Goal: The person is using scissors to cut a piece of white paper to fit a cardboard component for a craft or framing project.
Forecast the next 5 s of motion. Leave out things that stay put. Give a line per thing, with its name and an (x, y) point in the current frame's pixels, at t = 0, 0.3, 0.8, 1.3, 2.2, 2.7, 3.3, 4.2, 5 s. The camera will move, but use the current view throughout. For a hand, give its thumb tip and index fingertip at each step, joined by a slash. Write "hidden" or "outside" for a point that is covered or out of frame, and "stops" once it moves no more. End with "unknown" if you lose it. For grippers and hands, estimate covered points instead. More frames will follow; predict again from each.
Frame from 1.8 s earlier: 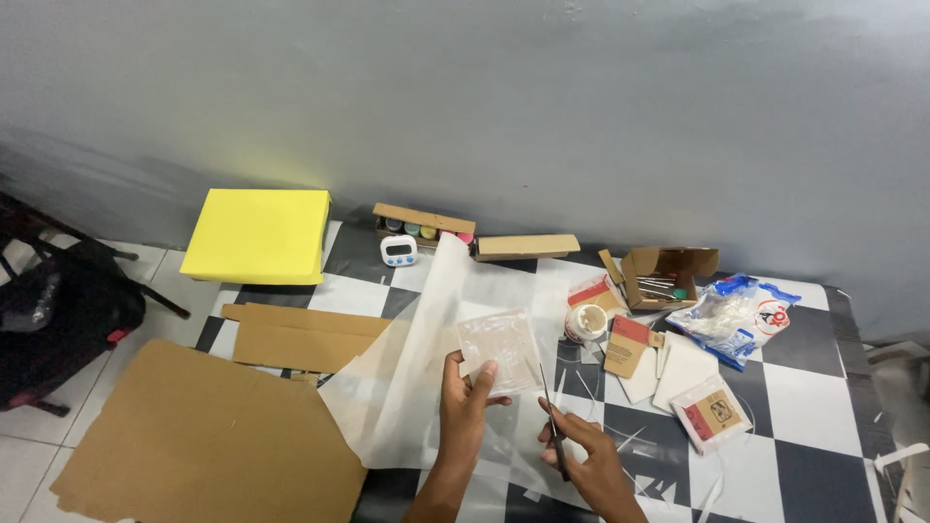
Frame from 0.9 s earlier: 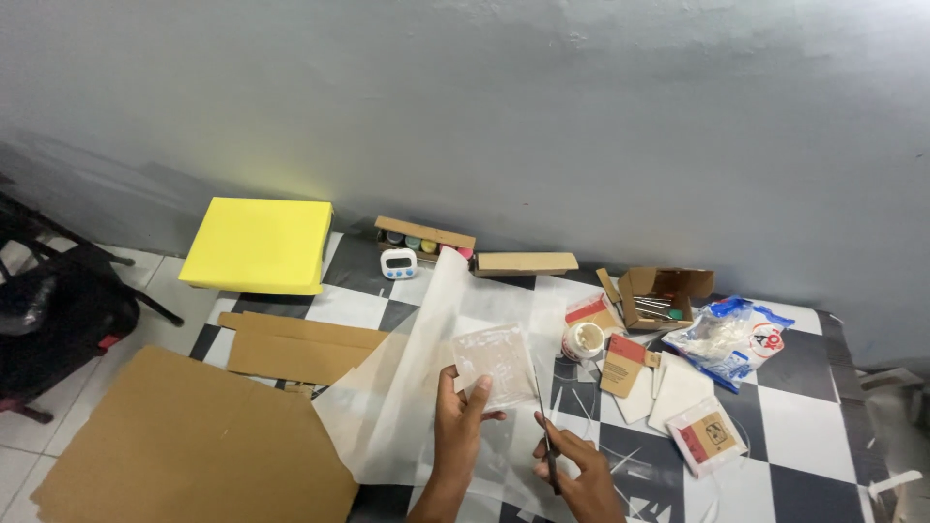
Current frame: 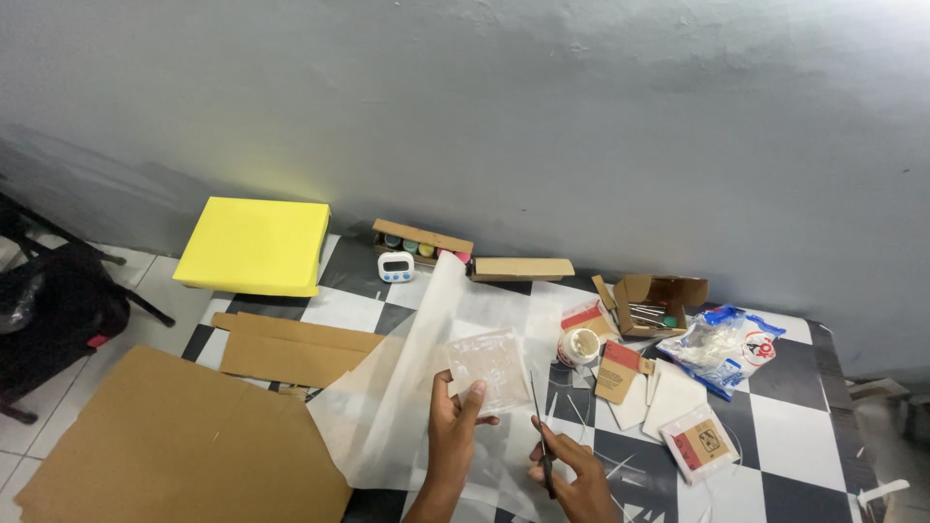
black-handled scissors: (542, 437) (540, 438) (539, 439) (541, 438) (547, 434) (551, 427) (565, 415) (560, 418) (577, 401)
small paper-covered cardboard square: (488, 373) (488, 374) (487, 375) (492, 381) (503, 386) (512, 398) (518, 413) (516, 461) (493, 378)
left hand: (481, 382)/(471, 374) (482, 384)/(469, 376) (482, 385)/(470, 376) (486, 390)/(471, 380) (494, 395)/(481, 385) (504, 404)/(489, 389) (512, 419)/(500, 403) (515, 428)/(522, 428) (510, 389)/(501, 393)
right hand: (527, 468)/(535, 416) (524, 468)/(530, 418) (523, 469)/(532, 419) (525, 471)/(533, 422) (531, 466)/(542, 419) (536, 456)/(548, 412) (542, 447)/(556, 398) (539, 449)/(543, 408) (551, 437)/(562, 391)

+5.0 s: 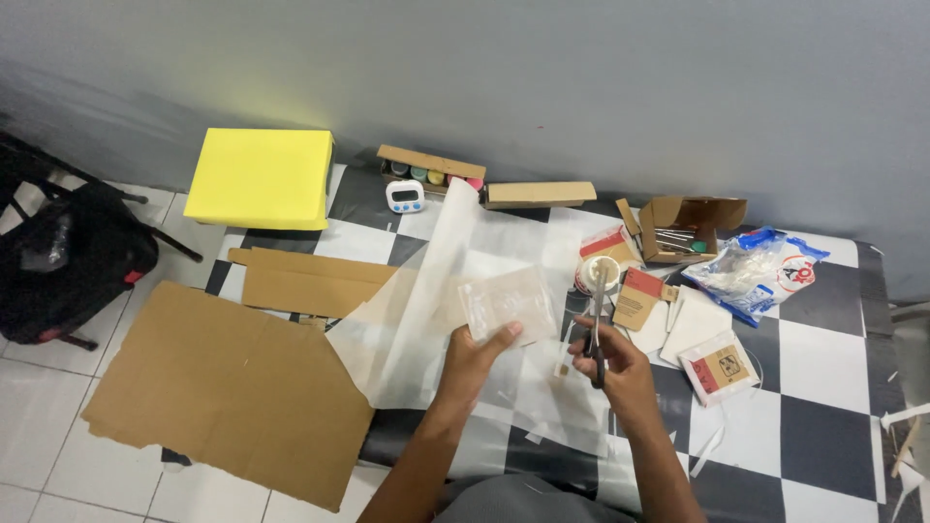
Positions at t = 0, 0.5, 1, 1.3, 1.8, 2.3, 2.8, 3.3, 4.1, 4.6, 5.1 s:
black-handled scissors: (596, 328) (566, 354) (569, 353) (570, 352) (572, 355) (576, 356) (573, 352) (575, 351) (582, 352) (545, 371) (531, 376)
small paper-covered cardboard square: (507, 308) (504, 298) (509, 302) (513, 305) (516, 313) (523, 320) (523, 324) (523, 331) (479, 302) stops
left hand: (525, 319)/(516, 322) (519, 315)/(518, 303) (523, 319)/(514, 298) (523, 322)/(520, 300) (526, 328)/(526, 312) (532, 338)/(534, 332) (532, 341)/(534, 332) (535, 352)/(530, 334) (479, 320)/(493, 326) (507, 326)/(488, 300) (503, 321)/(489, 311)
right hand: (567, 363)/(580, 319) (550, 399)/(558, 341) (552, 394)/(561, 340) (552, 392)/(564, 339) (553, 391)/(562, 345) (556, 392)/(565, 349) (553, 389)/(570, 346) (554, 384)/(572, 338) (555, 383)/(569, 336) (523, 410)/(531, 351) (509, 413)/(518, 353)

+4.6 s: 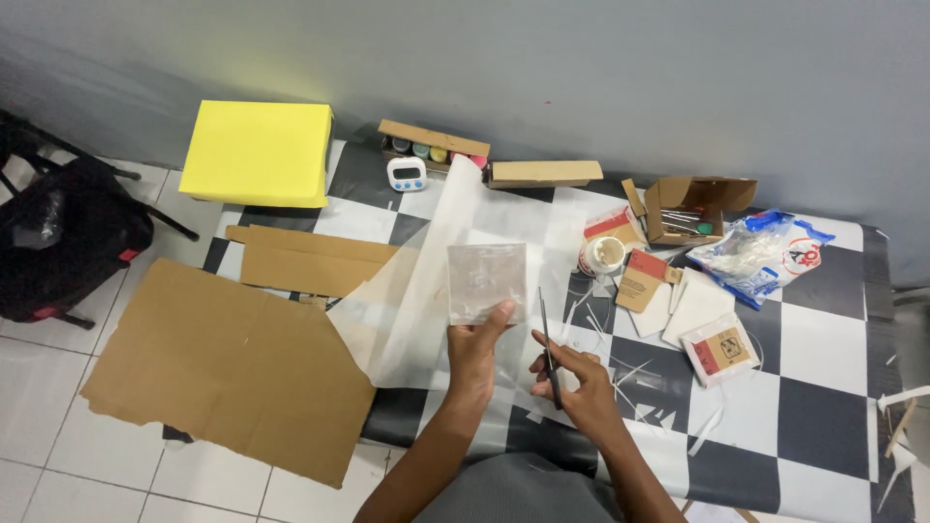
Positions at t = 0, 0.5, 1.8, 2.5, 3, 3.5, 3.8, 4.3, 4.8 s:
black-handled scissors: (548, 350) (532, 356) (535, 345) (544, 342) (581, 353) (637, 362) (639, 365) (630, 367) (634, 361)
small paper-covered cardboard square: (487, 283) (483, 285) (495, 291) (506, 297) (482, 296) (508, 300) (517, 306) (533, 330) (537, 345)
left hand: (511, 304)/(491, 278) (507, 299)/(493, 289) (524, 306)/(509, 304) (533, 314)/(522, 312) (497, 313)/(505, 313) (502, 327)/(495, 307) (504, 329)/(495, 296) (513, 337)/(505, 302) (524, 361)/(513, 308)
right hand: (525, 388)/(534, 330) (512, 392)/(521, 332) (512, 378)/(532, 329) (518, 372)/(539, 326) (565, 382)/(593, 341) (618, 380)/(647, 367) (635, 383)/(654, 392) (611, 369)/(618, 347) (541, 356)/(553, 340)

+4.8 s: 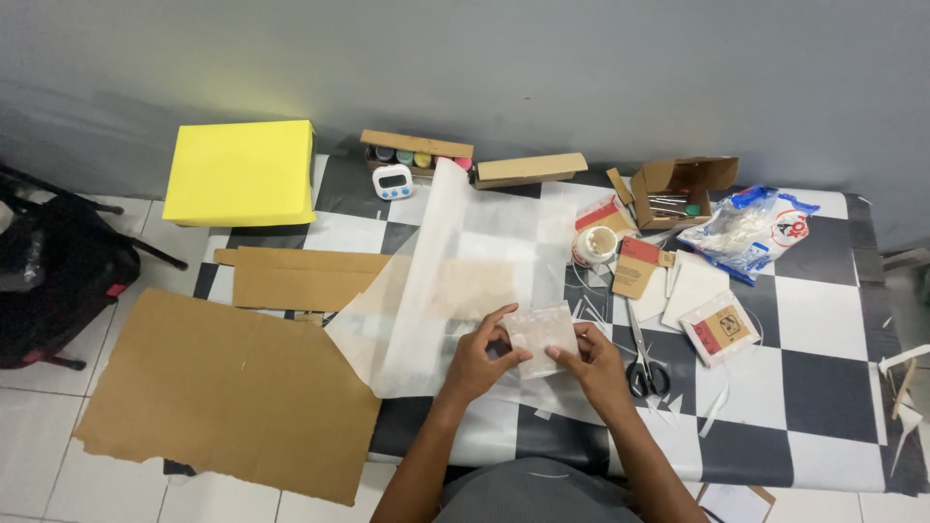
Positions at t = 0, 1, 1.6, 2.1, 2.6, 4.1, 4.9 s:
small paper-covered cardboard square: (542, 340) (592, 316) (605, 300) (575, 309) (567, 312) (543, 303) (540, 294)
large translucent white paper sheet: (459, 299) (467, 295) (477, 284) (500, 310) (479, 323) (442, 317) (440, 318)
left hand: (532, 357)/(515, 305) (552, 365)/(549, 330) (540, 365)/(554, 334) (427, 275)/(407, 246) (347, 321)/(345, 323) (537, 320)/(527, 283) (532, 301)/(524, 269)
right hand: (548, 351)/(557, 333) (601, 334)/(609, 320) (620, 318)/(617, 316) (584, 328)/(581, 326) (576, 327)/(579, 319) (572, 353)/(572, 313) (561, 312)/(567, 288)

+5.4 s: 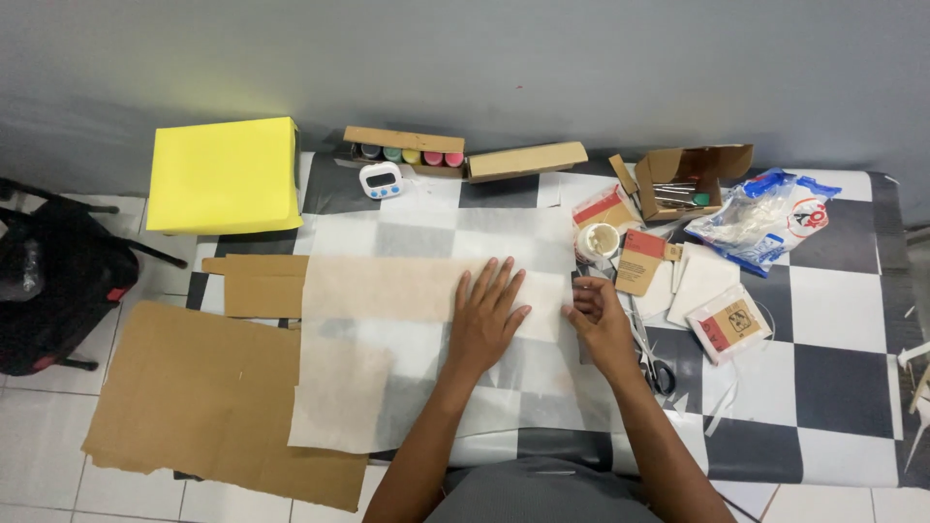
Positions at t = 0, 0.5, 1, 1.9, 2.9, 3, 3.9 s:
left hand: (531, 307)/(525, 270) (531, 306)/(524, 270) (530, 307)/(525, 270) (535, 312)/(526, 271) (488, 282)/(493, 257) (459, 278)/(468, 255) (542, 339)/(548, 305)
right hand: (564, 309)/(578, 280) (560, 314)/(578, 280) (547, 326)/(565, 288) (551, 331)/(561, 296) (554, 330)/(561, 298) (554, 331)/(561, 301) (566, 306)/(568, 313)

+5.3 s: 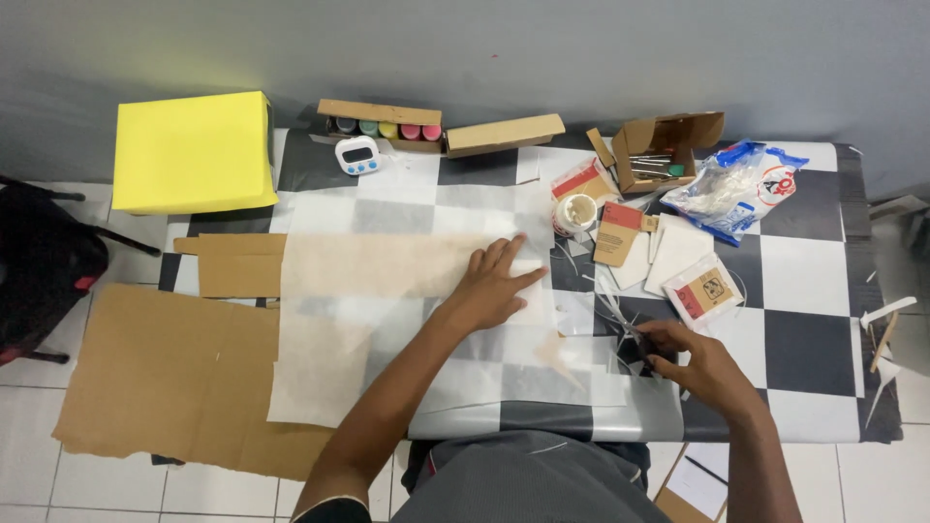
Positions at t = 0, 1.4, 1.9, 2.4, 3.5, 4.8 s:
black-handled scissors: (632, 333) (612, 340) (612, 340) (612, 343) (600, 339) (595, 339)
left hand: (521, 301)/(544, 271) (554, 320)/(557, 324) (551, 327)/(566, 323) (558, 318)/(554, 326) (560, 327)/(564, 328) (564, 328)/(565, 330)
right hand: (653, 363)/(636, 331) (653, 360)/(627, 339) (651, 361)/(629, 340) (650, 363)/(629, 343) (618, 367)/(607, 339) (611, 366)/(602, 340)

